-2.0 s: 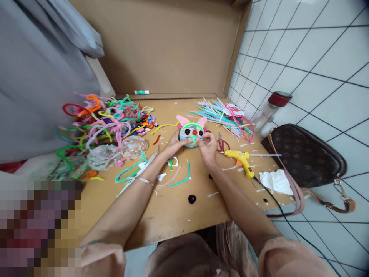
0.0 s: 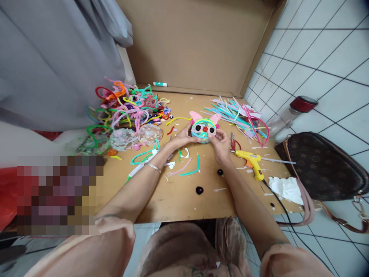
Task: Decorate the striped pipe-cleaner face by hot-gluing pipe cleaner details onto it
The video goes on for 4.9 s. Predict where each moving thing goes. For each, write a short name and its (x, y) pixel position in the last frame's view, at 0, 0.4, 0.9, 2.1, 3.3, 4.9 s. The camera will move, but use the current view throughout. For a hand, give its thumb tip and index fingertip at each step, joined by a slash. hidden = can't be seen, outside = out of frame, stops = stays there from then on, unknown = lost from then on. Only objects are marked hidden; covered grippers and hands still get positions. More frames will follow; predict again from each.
striped pipe-cleaner face with pink ears: (204, 130) (204, 130) (204, 129) (205, 130) (205, 129) (206, 120)
left hand: (201, 141)/(199, 125) (202, 141)/(200, 125) (202, 140)/(200, 125) (204, 140)/(202, 125) (187, 129)/(189, 123) (205, 111)/(200, 119)
right hand: (208, 134)/(215, 131) (207, 135)/(216, 131) (208, 135)/(215, 131) (208, 138)/(217, 130) (209, 138)/(217, 130) (212, 111)/(213, 119)

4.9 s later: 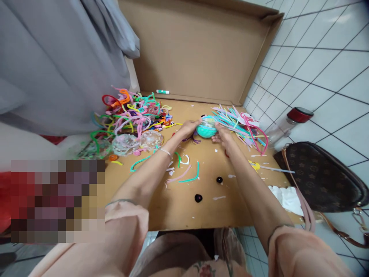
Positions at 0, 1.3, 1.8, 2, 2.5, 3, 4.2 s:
striped pipe-cleaner face with pink ears: (206, 128) (207, 138) (207, 138) (206, 139) (207, 136) stops
left hand: (205, 119)/(201, 126) (193, 140)/(196, 132) unknown
right hand: (212, 119)/(213, 126) (208, 148)/(212, 132) (209, 148)/(214, 133) (210, 148)/(214, 133) (211, 146)/(214, 135) (211, 144)/(214, 131) (210, 142)/(211, 138)

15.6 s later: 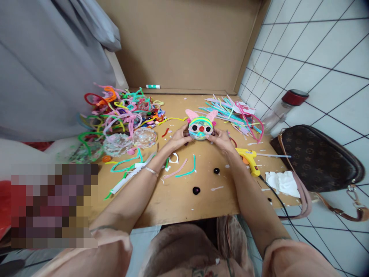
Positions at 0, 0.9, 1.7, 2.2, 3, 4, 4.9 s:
left hand: (193, 140)/(195, 124) (188, 137)/(191, 125) (176, 124)/(179, 128) (181, 127)/(182, 129) (170, 121)/(173, 128) (200, 145)/(199, 153) (208, 150)/(202, 163)
right hand: (202, 136)/(207, 133) (203, 137)/(207, 131) (224, 121)/(228, 124) (234, 123)/(235, 122) (226, 128)/(222, 129) (235, 123)/(232, 127) (253, 125)/(259, 117)

